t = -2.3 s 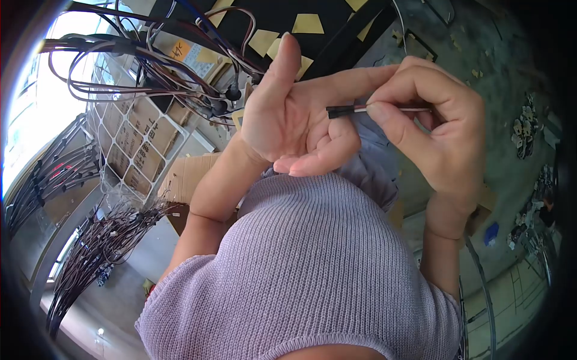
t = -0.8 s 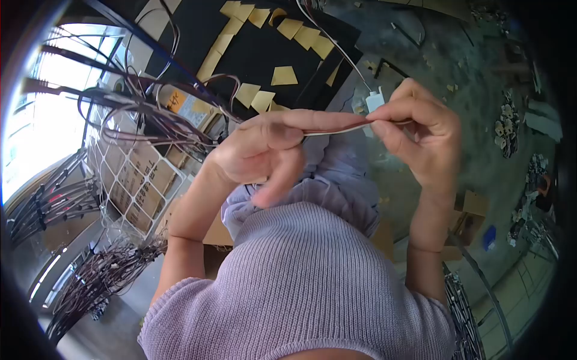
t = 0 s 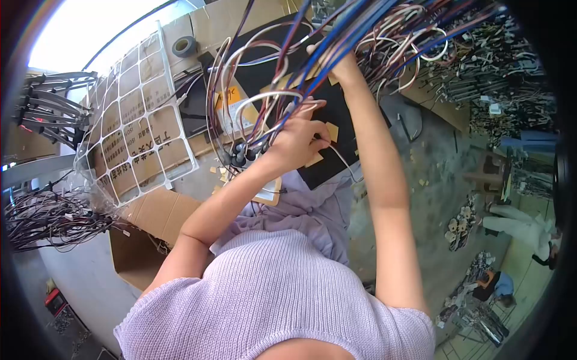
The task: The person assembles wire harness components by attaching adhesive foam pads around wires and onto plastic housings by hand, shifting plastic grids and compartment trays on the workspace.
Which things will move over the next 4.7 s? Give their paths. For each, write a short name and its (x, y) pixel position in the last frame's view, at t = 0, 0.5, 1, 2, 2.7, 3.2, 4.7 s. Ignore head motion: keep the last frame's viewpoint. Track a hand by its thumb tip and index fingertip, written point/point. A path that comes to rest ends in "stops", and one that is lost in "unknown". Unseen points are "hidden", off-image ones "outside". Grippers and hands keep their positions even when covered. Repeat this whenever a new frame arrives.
thin red and white wire lead: (335, 151) (328, 131) (330, 128) (345, 155) (343, 160) (361, 241) (355, 240)
white square housing with yellow rim: (357, 173) (357, 173) (357, 173) hidden hidden (381, 196) (300, 258)
small black foam pad: hidden hidden (355, 88) (363, 165) (354, 164) hidden (336, 243)
left hand: (324, 146)/(325, 138) (314, 121)/(316, 114) (314, 121)/(314, 116) (346, 160)/(344, 161) (347, 171)/(354, 155) (351, 167)/(358, 150) (321, 264)/(330, 245)
right hand: (308, 49)/(313, 52) (301, 63)/(301, 60) (363, 78)/(360, 76) (356, 153)/(377, 142) (352, 171)/(362, 156) (342, 237)/(345, 222) (343, 245)/(347, 241)

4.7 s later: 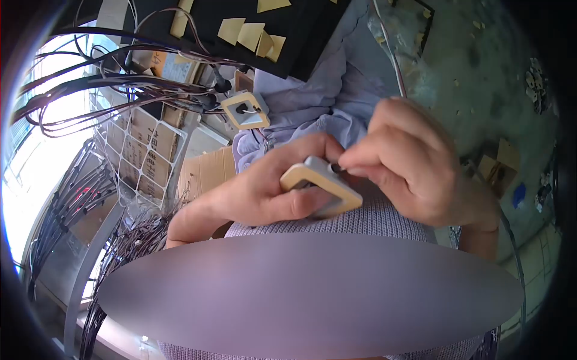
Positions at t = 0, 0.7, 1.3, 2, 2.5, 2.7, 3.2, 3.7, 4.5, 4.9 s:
thin red and white wire lead: (347, 167) (356, 170) (263, 64) (289, 66) (304, 87) (300, 72) (410, 61) stops
white square housing with yellow rim: (321, 187) (320, 191) (261, 20) (294, 31) (322, 48) (307, 29) (378, 89) stops
small black foam pad: (335, 167) (341, 174) outside (255, 9) outside (265, 1) hidden hidden hidden hidden
black foam sheet with yellow tabs: (261, 22) (261, 22) (261, 22) (261, 22) (261, 22) (261, 22) (261, 22) outside outside hidden
left hand: (327, 207)/(346, 161) (319, 203)/(339, 176) (236, 6)/outside (254, 9)/(280, 7) (282, 16)/outside (266, 12)/outside (381, 147)/(379, 63) (78, 53)/(89, 37) (208, 154)/(183, 126) unknown
right hand: (358, 164)/(352, 159) (363, 166)/(364, 162) (274, 98)/(292, 70) (305, 120)/(292, 81) (317, 142)/(310, 108) (314, 132)/(305, 92) (469, 46)/(450, 27) outside outside unknown

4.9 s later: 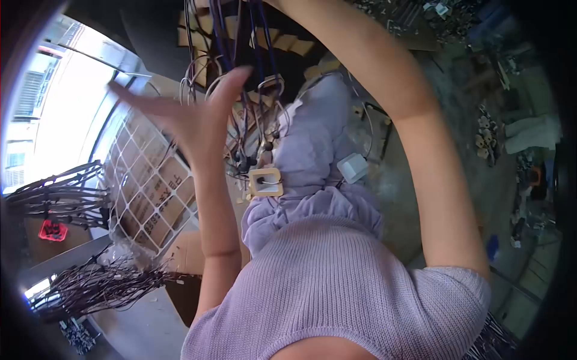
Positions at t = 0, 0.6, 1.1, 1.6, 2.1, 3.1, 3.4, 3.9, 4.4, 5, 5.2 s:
black foam sheet with yellow tabs: (248, 31) (154, 16) (210, 36) (254, 75) stops
bundle of multicolored wire harnesses: (230, 67) (145, 108) (127, 153) (175, 94) (217, 70) stops
thin red and white wire lead: hidden hidden hidden hidden (385, 204) (493, 50) (429, 72) (364, 146) (327, 138) (390, 72) (384, 123)
left hand: (243, 63)/(115, 76) (179, 109)/(188, 98) (160, 149)/(160, 140) (202, 88)/(193, 83) (384, 154)/(391, 123) (215, 233)/(196, 231) (429, 156)/(433, 129) (271, 207)/(267, 202) (207, 199)/(210, 196) (172, 117)/(170, 110) (138, 122)/(133, 118)
right hand: (213, 9)/outside (165, 20)/(155, 14) (200, 93)/(199, 90) (338, 66)/(344, 60) (424, 218)/(411, 215) (500, 59)/(491, 54) (450, 90)/(442, 100) (474, 78)/(473, 71) (277, 185)/(274, 182) (313, 163)/(305, 160) (319, 145)/(309, 138)

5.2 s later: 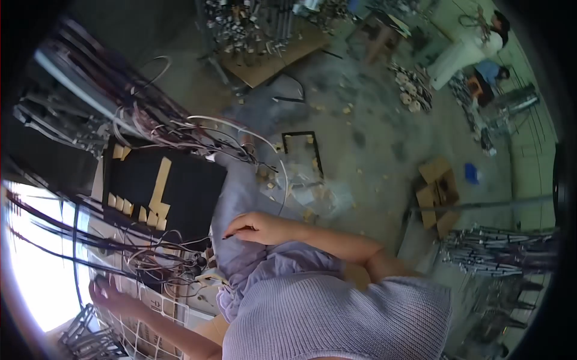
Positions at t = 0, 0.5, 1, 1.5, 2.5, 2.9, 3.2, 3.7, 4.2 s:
thin red and white wire lead: (286, 180) (287, 192) (287, 196) (257, 201) (266, 191) (266, 175) (254, 192) (238, 206) (226, 225)
left hand: (100, 281)/(94, 277) (103, 259)/(101, 253) (116, 200)/(115, 197) (92, 240)/(87, 237) outside outside (131, 325)/(123, 325) (189, 334)/(179, 333) (175, 347)/(160, 345)
right hand: (238, 237)/(227, 235) (240, 231)/(231, 229) (251, 239)/(242, 240) (266, 256)/(257, 259) (264, 249)/(258, 251) (265, 248)/(262, 250) (256, 251)/(255, 248) (240, 249)/(237, 245) (231, 263)/(226, 262)

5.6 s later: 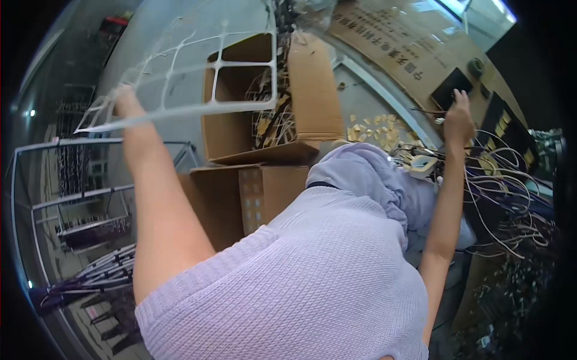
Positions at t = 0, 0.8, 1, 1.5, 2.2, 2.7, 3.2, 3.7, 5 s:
thin red and white wire lead: (473, 202) (468, 202) (467, 202) (463, 202) hidden hidden hidden (442, 195) (444, 200)
white plastic grid: (194, 72) (314, 72) (319, 70) (355, 88) (227, 92) (243, 89) stops
tray of white square housings: hidden (239, 170) (239, 170) (239, 170) (239, 170) (252, 196) (258, 187) hidden hidden
left hand: (125, 92)/(124, 92) (241, 104)/(247, 98) (233, 96)/(234, 89) (375, 5)/(381, 4) (178, 123)/(180, 126) (256, 185)/(253, 180) (267, 169)/(268, 162) (261, 170)/(261, 164) (242, 179)/(242, 173)
right hand: (456, 102)/(456, 90) (424, 48)/(426, 40) (382, 42)/(389, 44) (406, 109)/(399, 111) (398, 122)/(392, 122) (395, 134)/(393, 136) (390, 140)/(392, 147) (389, 145)/(391, 150) (387, 146)/(391, 151)

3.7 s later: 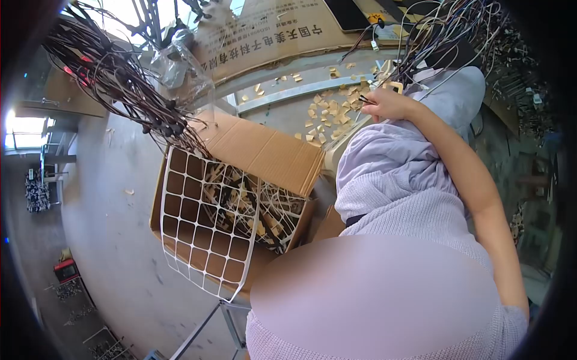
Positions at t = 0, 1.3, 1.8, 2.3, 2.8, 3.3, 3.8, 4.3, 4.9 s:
thin red and white wire lead: (437, 85) (439, 87) (442, 81) (445, 75) (445, 75) (455, 76) (446, 81) (473, 64) (498, 48)
tray of white square housings: hidden hidden (333, 268) (443, 279) (115, 3) hidden outside (272, 8) (274, 11)
white square housing with yellow rim: hidden hidden hidden hidden hidden hidden (285, 47) (301, 50) (382, 16)
left hand: (297, 255)/(291, 251) (296, 279)/(290, 276) (302, 292)/(294, 289) (249, 338)/(240, 327) unknown
right hand: (363, 110)/(367, 112) (363, 113)/(368, 112) (367, 116)/(368, 113) (371, 115)/(369, 111) (368, 106)/(367, 107) (367, 98)/(368, 101) (373, 103)/(373, 105) (375, 33)/(364, 33) (428, 23)/(420, 12)

